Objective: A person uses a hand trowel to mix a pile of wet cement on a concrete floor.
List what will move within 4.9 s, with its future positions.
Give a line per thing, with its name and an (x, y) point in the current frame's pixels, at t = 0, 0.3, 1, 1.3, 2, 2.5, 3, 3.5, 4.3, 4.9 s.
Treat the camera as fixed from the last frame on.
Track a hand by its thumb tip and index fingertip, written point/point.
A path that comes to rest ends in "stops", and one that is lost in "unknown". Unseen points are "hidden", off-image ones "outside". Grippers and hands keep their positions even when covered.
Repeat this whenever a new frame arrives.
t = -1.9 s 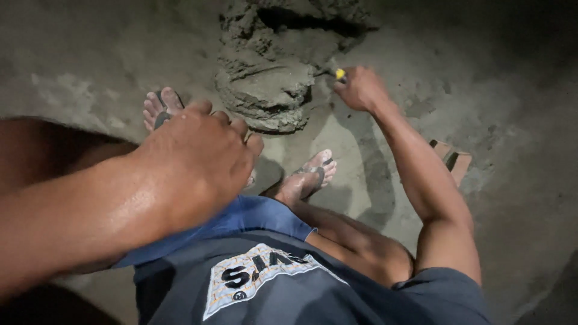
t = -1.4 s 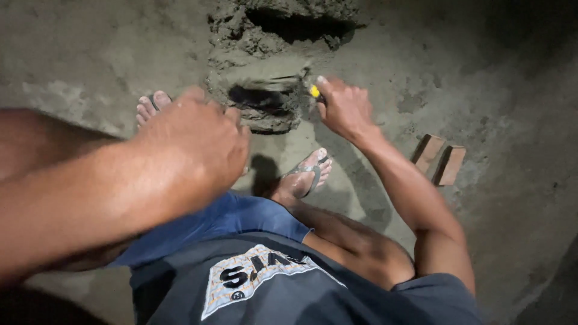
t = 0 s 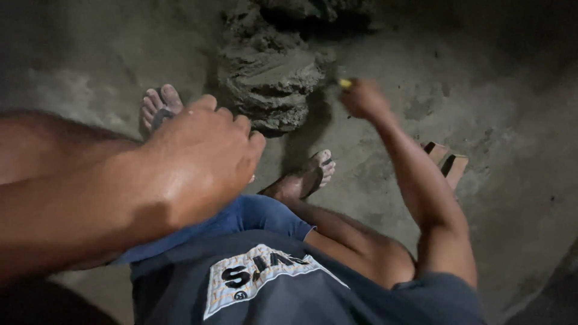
hand trowel with yellow and black handle: (334, 79) (333, 71) (399, 31) (382, 40) (381, 57) (340, 72) (348, 88) (334, 76) (419, 51) (417, 48)
pile of wet grey cement: (274, 68) (275, 67) (300, 54) (300, 54) (300, 54) (310, 46) (292, 77) (269, 64) (275, 67) (275, 67)
left hand: (224, 170)/(240, 155) (239, 170)/(247, 154) (257, 168)/(252, 140) (274, 152)/(266, 123) (322, 108)/(312, 69) (311, 128)/(303, 94) (273, 158)/(253, 145) (263, 166)/(238, 149) (252, 166)/(233, 145) (262, 165)/(241, 144)
right hand: (344, 92)/(345, 95) (335, 88)/(343, 87) (415, 57)/(407, 49) (392, 56)/(389, 59) (394, 94)/(390, 86) (345, 98)/(343, 98) (349, 120)/(346, 115) (335, 113)/(344, 92) (422, 77)/(417, 64) (425, 61)/(423, 61)

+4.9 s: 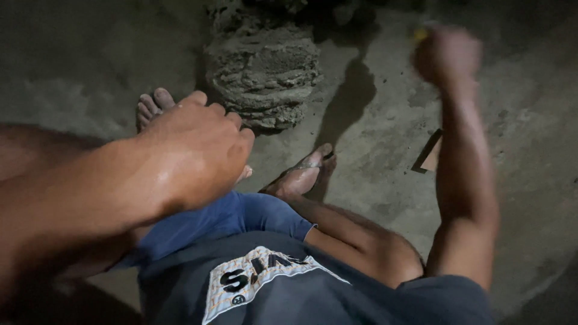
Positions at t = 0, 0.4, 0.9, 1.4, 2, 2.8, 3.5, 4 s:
hand trowel with yellow and black handle: (419, 31) (443, 38) (324, 70) (328, 82) (445, 48) (353, 39) (321, 82) (336, 15)
left hand: (251, 172)/(230, 151) (245, 173)/(228, 149) (249, 195)/(238, 180) (236, 168)/(236, 161) (228, 174)/(215, 156) (242, 173)/(235, 166) (225, 182)/(239, 153) (233, 176)/(241, 159)
right hand: (428, 45)/(425, 45) (451, 61)/(449, 55) (335, 93)/(340, 95) (346, 110)/(345, 100) (451, 76)/(458, 64) (372, 57)/(369, 61) (342, 98)/(340, 96) (337, 34)/(338, 21)

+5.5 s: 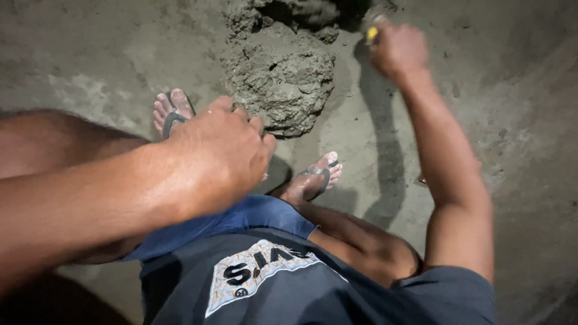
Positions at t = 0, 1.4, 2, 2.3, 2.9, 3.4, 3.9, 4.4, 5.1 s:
hand trowel with yellow and black handle: (371, 25) (326, 76) outside (302, 19) (328, 68) outside (312, 1) (345, 43) outside
pile of wet grey cement: (278, 72) (281, 68) (273, 61) (278, 63) (262, 60) (265, 56) (266, 59) (252, 67) (276, 69)
left hand: (252, 168)/(253, 153) (267, 165)/(254, 142) (262, 165)/(258, 154) (270, 183)/(259, 156) (246, 155)/(251, 148) (258, 156)/(257, 151) (259, 164)/(251, 157) (284, 191)/(248, 170) (260, 180)/(262, 167)
right hand: (378, 44)/(380, 38) (336, 93)/(345, 91) (319, 8)/outside (325, 36)/(318, 35) (353, 81)/(358, 83) outside (337, 20)/(328, 12) (369, 71)/(359, 65) outside

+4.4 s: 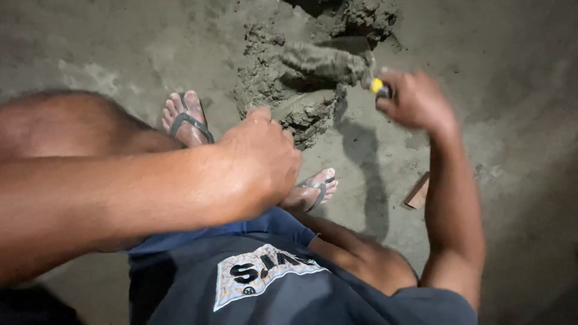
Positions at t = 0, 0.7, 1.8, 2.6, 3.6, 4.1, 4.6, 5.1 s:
hand trowel with yellow and black handle: (365, 74) (305, 7) (404, 48) (375, 94) (352, 114) (371, 115) (418, 80) (405, 54)
pile of wet grey cement: (293, 85) (308, 88) (308, 88) (314, 97) (301, 99) (310, 97) stops
left hand: (313, 199)/(276, 176) (288, 187)/(288, 175) (310, 176)/(293, 165) (293, 187)/(291, 175) (281, 182)/(281, 174) (292, 176)/(288, 166) (273, 167)/(277, 158) (292, 165)/(282, 164)
right hand: (384, 100)/(375, 94) (331, 17)/(323, 10) (404, 71)/(417, 62) (375, 122)/(378, 117) (354, 131)/(352, 131) (371, 143)/(373, 133) (415, 102)/(421, 99) (405, 70)/(411, 64)

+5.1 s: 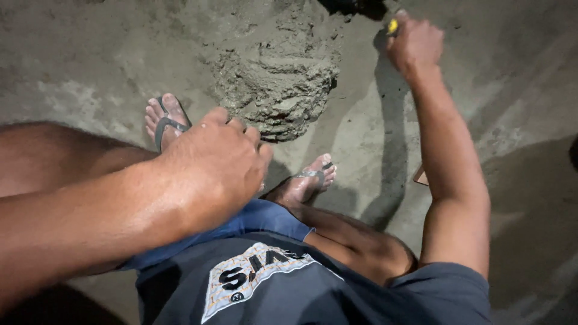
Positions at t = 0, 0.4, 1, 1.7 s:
hand trowel with yellow and black handle: (390, 18) (485, 35) (468, 64) (336, 51)
left hand: (252, 168)/(245, 167) (242, 167)/(245, 159) (251, 179)/(236, 156) (250, 180)/(244, 170)
right hand: (393, 36)/(399, 28) (477, 53)/(493, 42) (456, 86)/(459, 81) (352, 70)/(345, 69)

